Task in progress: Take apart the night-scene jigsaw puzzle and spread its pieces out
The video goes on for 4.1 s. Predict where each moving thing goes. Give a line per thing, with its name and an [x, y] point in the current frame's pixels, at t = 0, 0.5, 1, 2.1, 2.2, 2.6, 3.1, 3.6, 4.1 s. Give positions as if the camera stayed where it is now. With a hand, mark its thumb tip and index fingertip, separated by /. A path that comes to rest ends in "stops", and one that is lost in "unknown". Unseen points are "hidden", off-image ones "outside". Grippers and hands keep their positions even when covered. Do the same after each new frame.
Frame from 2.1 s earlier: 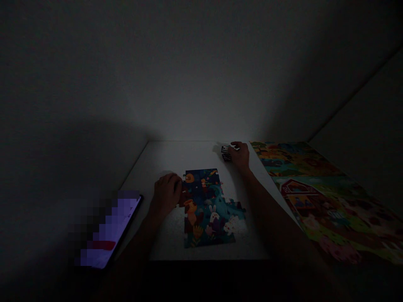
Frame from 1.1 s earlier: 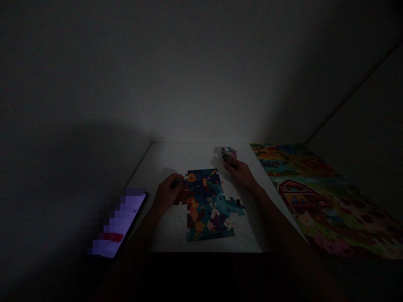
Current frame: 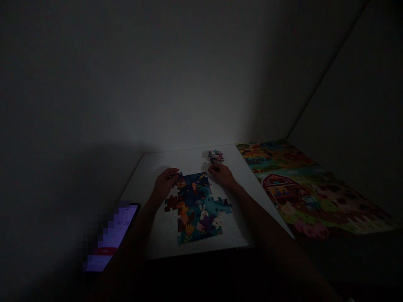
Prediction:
dark blue and red jigsaw piece: [176, 175] [208, 153] [216, 153] [213, 154] [213, 154] [213, 154] [213, 154] [213, 154] hidden
turquoise jigsaw piece: [222, 206] hidden hidden [226, 205] [225, 204] [221, 204] [220, 202] [218, 157] [215, 151]
left hand: [181, 174]/[179, 172] [211, 152]/[210, 148] [215, 150]/[215, 148] [188, 179]/[190, 176] stops
right hand: [209, 169]/[209, 172] [209, 169]/[208, 172] [209, 170]/[208, 172] [222, 215]/[219, 199] [222, 215]/[219, 199] [218, 209]/[219, 199] [217, 199]/[221, 193] [220, 152]/[225, 153] [218, 147]/[221, 148]

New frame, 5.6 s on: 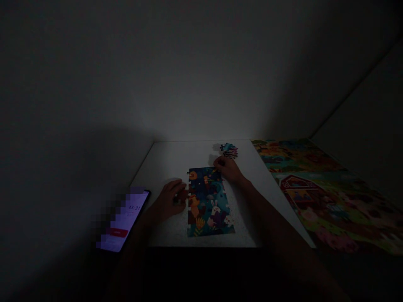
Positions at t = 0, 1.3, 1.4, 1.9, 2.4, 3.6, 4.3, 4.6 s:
reddish-brown jigsaw piece: [181, 196] [182, 192] [181, 192] [200, 167] [229, 144] hidden [230, 146] [230, 146]
left hand: [181, 203]/[185, 187] [182, 197]/[184, 190] [183, 196]/[185, 193] [204, 173]/[202, 170] [234, 148]/[229, 145] [220, 138]/[227, 140] [198, 169]/[201, 169] [198, 168]/[199, 169]
right hand: [215, 164]/[214, 166] [214, 163]/[213, 166] [214, 163]/[213, 166] [214, 163]/[213, 164] [215, 162]/[213, 164] [227, 143]/[231, 139] [212, 166]/[212, 163] [214, 177]/[215, 168]

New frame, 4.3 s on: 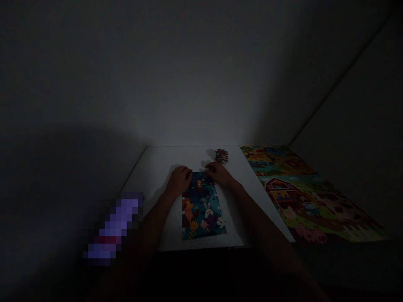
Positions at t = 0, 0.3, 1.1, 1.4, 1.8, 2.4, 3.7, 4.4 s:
night-sky jigsaw edge piece: [207, 178] [207, 177] [207, 175] [208, 175] [208, 173] [208, 172] [222, 152] [222, 152]
left hand: [192, 174]/[194, 174] [192, 173]/[192, 174] [192, 174]/[192, 174] [191, 174]/[192, 174] [192, 174]/[192, 174] [191, 174]/[193, 174] [190, 174]/[192, 173] [186, 200]/[192, 198]
right hand: [205, 171]/[205, 168] [207, 182]/[208, 173] [206, 178]/[207, 171] [208, 176]/[207, 171] [209, 174]/[207, 170] [207, 167]/[205, 169] [226, 152]/[228, 152] [214, 163]/[213, 164]

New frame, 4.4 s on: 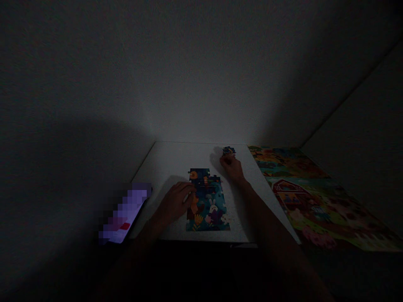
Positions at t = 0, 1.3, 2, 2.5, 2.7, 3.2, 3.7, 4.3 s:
jigsaw piece with orange flower: [196, 221] [195, 207] [207, 163] [228, 146] [230, 146] [228, 149] stops
left hand: [192, 193]/[197, 192] [187, 207]/[193, 206] [205, 158]/[205, 164] [231, 142]/[230, 143] [233, 143]/[234, 143] [227, 147]/[227, 147] [223, 142]/[230, 146] unknown
right hand: [221, 160]/[219, 160] [216, 164]/[214, 165] [216, 164]/[214, 165] [215, 163]/[214, 165] [215, 163]/[213, 164] [215, 163]/[213, 164] [229, 147]/[232, 144] [228, 149]/[232, 144]

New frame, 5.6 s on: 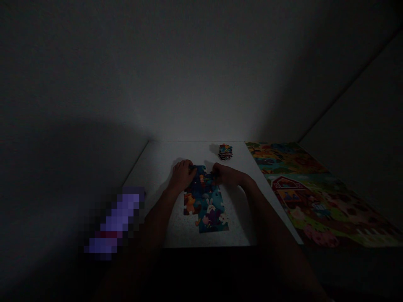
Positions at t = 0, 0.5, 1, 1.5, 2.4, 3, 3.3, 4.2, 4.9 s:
dark blue jigsaw piece: [212, 179] [212, 176] [220, 153] [231, 146] [228, 147] [225, 147] [225, 147] hidden hidden
blue jigsaw piece with orange circle: [198, 170] [198, 170] [198, 170] [193, 169] [189, 167] [197, 157] [220, 148] [225, 146] [225, 146]
left hand: [194, 169]/[193, 166] [193, 169]/[195, 166] [192, 168]/[196, 165] [190, 166]/[195, 163] [187, 168]/[192, 159] [197, 157]/[195, 149] [216, 143]/[214, 139] [213, 142]/[212, 143] [199, 168]/[200, 168]
right hand: [214, 185]/[214, 174] [213, 178]/[214, 171] [221, 154]/[226, 153] [234, 147]/[240, 147] unknown

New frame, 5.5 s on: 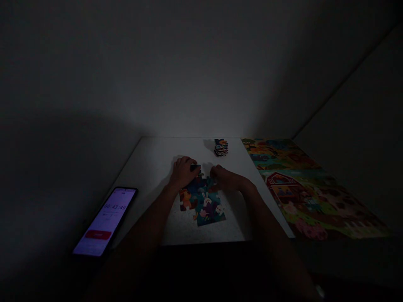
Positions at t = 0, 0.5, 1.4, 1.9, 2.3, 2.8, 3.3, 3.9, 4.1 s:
teal elephant jigsaw piece: [210, 184] [210, 182] [209, 180] [209, 180] [208, 178] [208, 177] [222, 148] [227, 138] [226, 137]
right hand: [210, 191]/[211, 180] [210, 188]/[211, 177] [211, 182]/[209, 178] [208, 177]/[206, 179] [207, 179]/[203, 176] [209, 184]/[204, 177] [220, 151]/[222, 140] [224, 139]/[228, 133] [224, 140]/[228, 133]

